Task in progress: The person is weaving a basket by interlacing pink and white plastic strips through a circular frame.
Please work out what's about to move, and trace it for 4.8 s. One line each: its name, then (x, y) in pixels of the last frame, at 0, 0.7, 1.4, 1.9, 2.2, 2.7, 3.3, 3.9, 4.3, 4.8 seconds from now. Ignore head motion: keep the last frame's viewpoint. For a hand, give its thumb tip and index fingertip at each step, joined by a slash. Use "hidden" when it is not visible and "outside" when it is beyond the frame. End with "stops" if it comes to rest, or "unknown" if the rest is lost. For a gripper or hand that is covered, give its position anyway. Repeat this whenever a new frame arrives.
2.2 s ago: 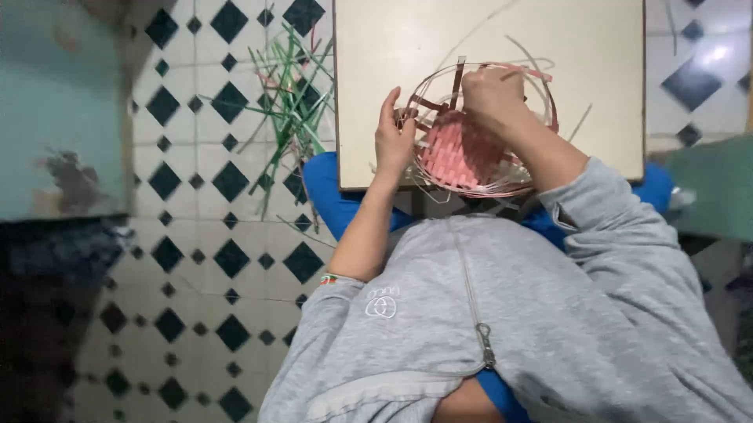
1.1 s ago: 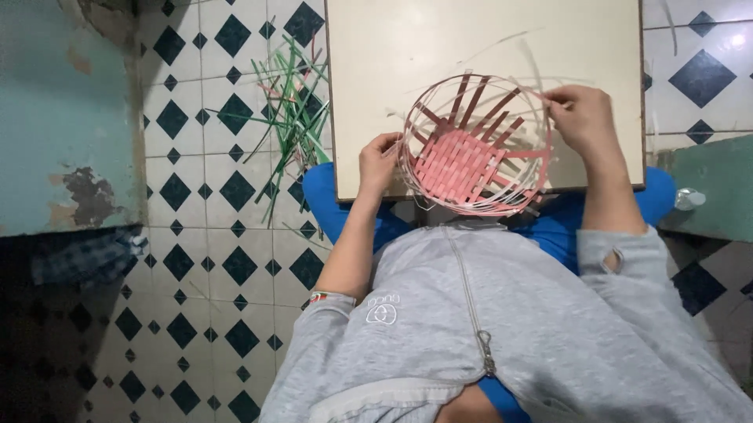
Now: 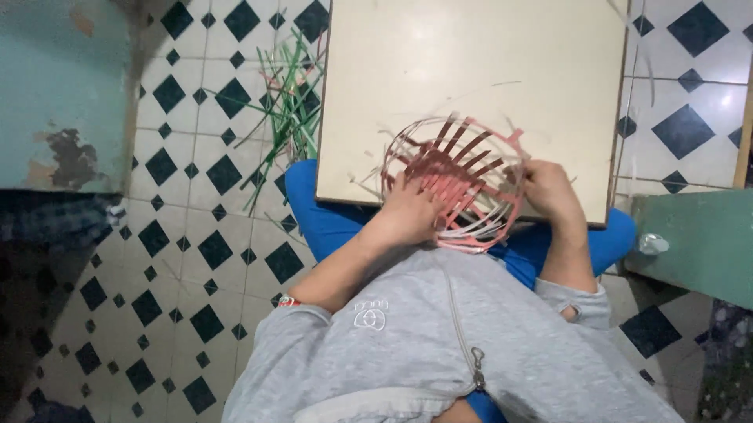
pink and white woven basket: (454, 183) (442, 173) (445, 172) (452, 176) (449, 175) (445, 177) (442, 177) (445, 178) (441, 178) (435, 176)
left hand: (442, 221)/(439, 207) (429, 215)/(447, 173) (429, 196)/(448, 167) (448, 196)/(455, 176) (444, 200)/(451, 174) (428, 212)/(446, 173) (450, 200)/(449, 175) (444, 198)/(448, 175) (435, 200)/(443, 175) (435, 202)/(444, 177)
right hand: (517, 179)/(513, 179) (528, 124)/(530, 110) (510, 88)/(503, 86) (464, 148)/(461, 140) (464, 138)/(463, 131) (465, 139)/(468, 128) (449, 144)/(454, 132) (471, 141)/(479, 121) (485, 121)/(479, 116) (456, 130)/(456, 115)

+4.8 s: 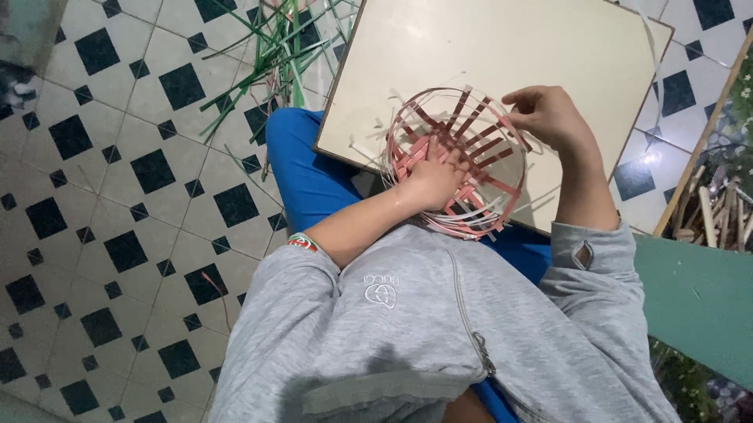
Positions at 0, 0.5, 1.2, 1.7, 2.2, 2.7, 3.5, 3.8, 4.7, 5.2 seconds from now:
left hand: (447, 188)/(462, 166) (447, 188)/(464, 164) (447, 204)/(471, 156) (449, 212)/(471, 157) (450, 208)/(471, 158) (447, 195)/(472, 157) (450, 210)/(470, 159) (451, 214)/(472, 160) (443, 189)/(471, 159) (444, 186)/(472, 159)
right hand: (501, 123)/(503, 107) (511, 124)/(507, 120) (586, 144)/(583, 128) (535, 108)/(526, 103) (535, 98)/(534, 86) (528, 121)/(517, 122) (510, 113)/(517, 131) (525, 108)/(526, 99) (549, 111)/(548, 104) (545, 112)/(551, 112)

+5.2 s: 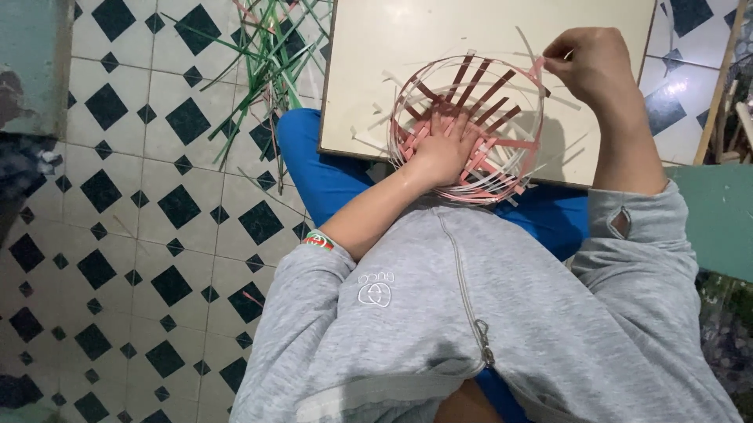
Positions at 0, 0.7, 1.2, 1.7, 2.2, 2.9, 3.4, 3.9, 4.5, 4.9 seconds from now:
pink and white woven basket: (467, 129) (462, 132) (464, 132) (463, 134) (465, 133) (472, 131) (462, 107) (452, 134) (446, 83) (453, 89)
left hand: (453, 160)/(476, 126) (453, 160)/(474, 128) (461, 174)/(474, 126) (466, 187)/(474, 126) (467, 188)/(475, 130) (453, 77)/(454, 34) (391, 78)/(396, 55) (392, 114)/(390, 93) (387, 65)/(375, 42) (414, 61)/(412, 42)
right hand: (542, 60)/(549, 59) (513, 94)/(506, 72) (513, 71)/(520, 82) (533, 70)/(525, 82) (500, 78)/(522, 91) (579, 62)/(572, 54) (535, 166)/(537, 152) (583, 135)/(588, 124) (576, 144)/(578, 134) (574, 115)/(582, 97)

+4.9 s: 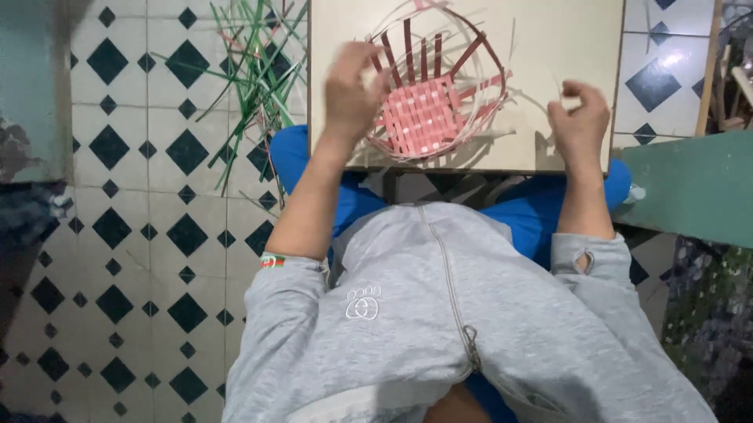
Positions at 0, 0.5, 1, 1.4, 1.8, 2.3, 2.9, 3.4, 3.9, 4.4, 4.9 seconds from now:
pink and white woven basket: (431, 92) (427, 84) (432, 89) (430, 88) (430, 85) (430, 85) (424, 82) (426, 81) (417, 82) (419, 87) (423, 88)
long white plastic strip: hidden hidden hidden hidden hidden hidden hidden (539, 156) (472, 167) (477, 146) hidden
left hand: (389, 69)/(383, 51) (423, 130)/(446, 106) (448, 141)/(446, 122) (447, 142)/(446, 119) (443, 139)/(449, 116) (443, 135)/(447, 118) (429, 75)/(462, 8) (434, 42)/(447, 34) (434, 7)/(436, 21) (358, 64)/(365, 32) (348, 72)/(360, 38)
right hand: (557, 101)/(563, 82) (511, 58)/(510, 53) (537, 115)/(529, 107) (535, 118)/(528, 108) (518, 109)/(514, 101) (521, 93)/(516, 86) (503, 68)/(497, 67) (521, 117)/(525, 101) (468, 154)/(478, 134) (469, 143)/(485, 119) (490, 122)/(513, 104)

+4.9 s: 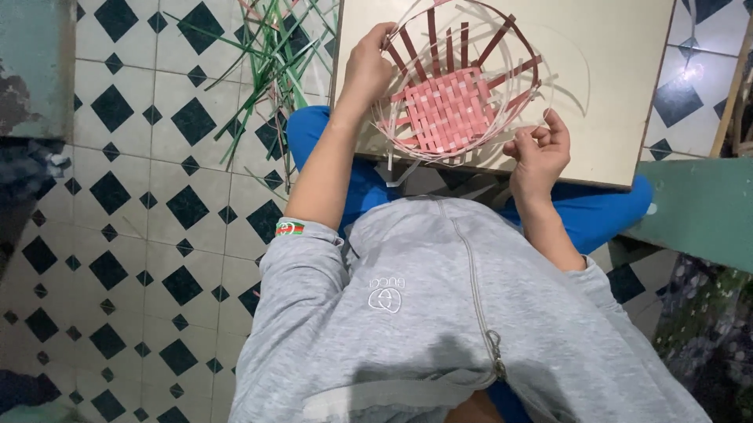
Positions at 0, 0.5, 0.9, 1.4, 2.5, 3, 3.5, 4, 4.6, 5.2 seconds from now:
pink and white woven basket: (455, 87) (457, 87) (459, 88) (457, 92) (468, 92) (473, 96) (466, 96) (489, 97) (495, 73) (477, 81)
left hand: (380, 62)/(397, 28) (379, 58)/(403, 28) (376, 66)/(402, 30) (377, 67)/(403, 31) (409, 66)/(422, 28) (416, 64)/(428, 28) (406, 61)/(390, 19) (434, 142)/(405, 95) (461, 24)/outside (463, 146)/(480, 94)
right hand: (521, 129)/(546, 113) (526, 129)/(553, 118) (528, 132)/(556, 127) (505, 139)/(532, 131) (515, 46)/(505, 46) (479, 83)/(487, 77) (586, 75)/(584, 63) (555, 114)/(569, 86) (511, 184)/(517, 163) (494, 167)/(498, 146)

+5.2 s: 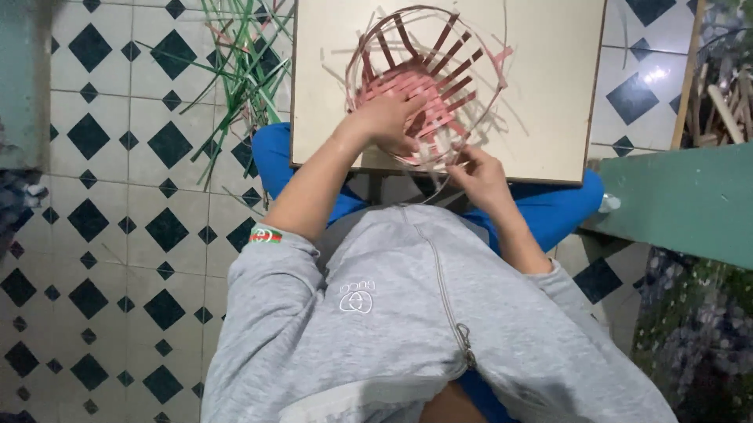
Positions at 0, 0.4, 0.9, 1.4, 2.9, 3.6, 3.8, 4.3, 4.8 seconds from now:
pink and white woven basket: (424, 89) (422, 89) (423, 89) (425, 90) (419, 103) (400, 102) stops
long white plastic strip: hidden hidden (486, 165) (498, 178) (526, 144) (481, 109) (506, 129) (472, 171) (490, 175)
left hand: (416, 150)/(429, 101) (424, 151)/(419, 120) (418, 132)/(419, 108) (416, 129)/(417, 116) (366, 67)/(370, 62) (366, 138)/(344, 127) (344, 151)/(299, 131) (390, 122)/(390, 109) (409, 121)/(412, 103)
right hand: (448, 170)/(451, 149) (515, 131)/(515, 119) (489, 164)/(496, 144) (505, 186)/(505, 171) (515, 167)/(525, 139) (494, 151)/(492, 122) (526, 168)/(521, 147) (476, 167)/(479, 142) (462, 108)/(459, 116)

